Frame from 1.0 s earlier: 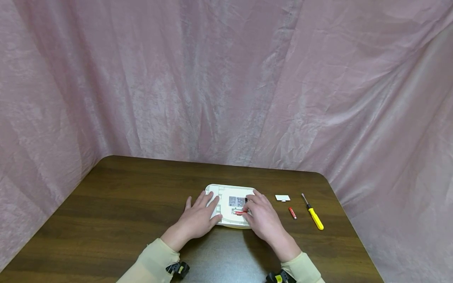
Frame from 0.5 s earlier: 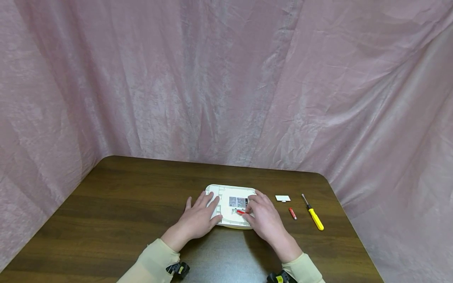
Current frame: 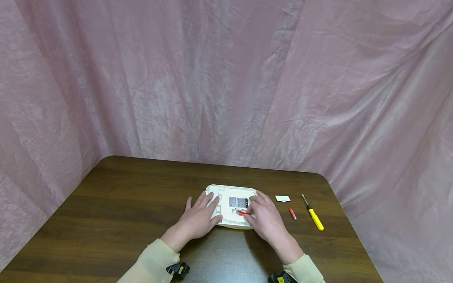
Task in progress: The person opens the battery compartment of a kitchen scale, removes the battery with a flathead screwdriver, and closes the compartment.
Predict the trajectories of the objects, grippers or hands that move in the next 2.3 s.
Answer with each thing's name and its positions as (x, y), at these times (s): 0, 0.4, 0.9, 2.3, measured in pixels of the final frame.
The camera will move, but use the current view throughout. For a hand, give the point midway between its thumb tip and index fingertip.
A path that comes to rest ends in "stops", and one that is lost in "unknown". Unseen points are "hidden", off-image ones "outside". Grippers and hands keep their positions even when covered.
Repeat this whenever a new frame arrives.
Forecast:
red battery: (242, 212) (245, 212) (251, 211) (284, 208)
right hand: (246, 216) (249, 215) (255, 214) (286, 213)

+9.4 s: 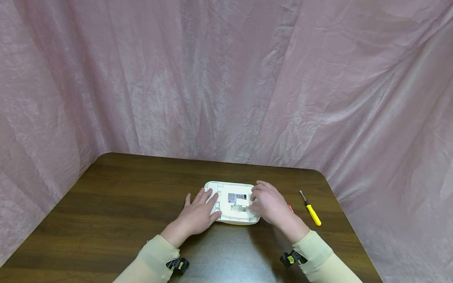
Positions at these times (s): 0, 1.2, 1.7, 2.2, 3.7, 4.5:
white battery cover: (243, 203) (237, 208) stops
right hand: (249, 205) (245, 209) (245, 209) (243, 203) (243, 198) (249, 197)

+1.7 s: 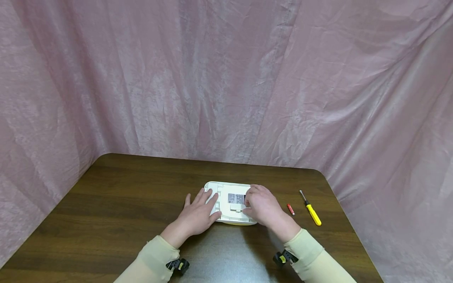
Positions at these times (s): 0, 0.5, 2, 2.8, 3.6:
left hand: (217, 203) (217, 203) (218, 203) (212, 194) (213, 194)
right hand: (245, 209) (243, 203) (243, 198) (249, 197) (248, 199)

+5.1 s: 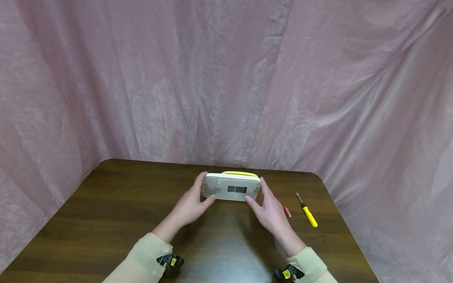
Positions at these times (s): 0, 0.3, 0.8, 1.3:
yellow and white kitchen scale: (231, 186) (232, 186) (233, 192) (232, 197)
left hand: (209, 183) (209, 184) (212, 191) (213, 199)
right hand: (252, 186) (253, 187) (251, 191) (250, 198)

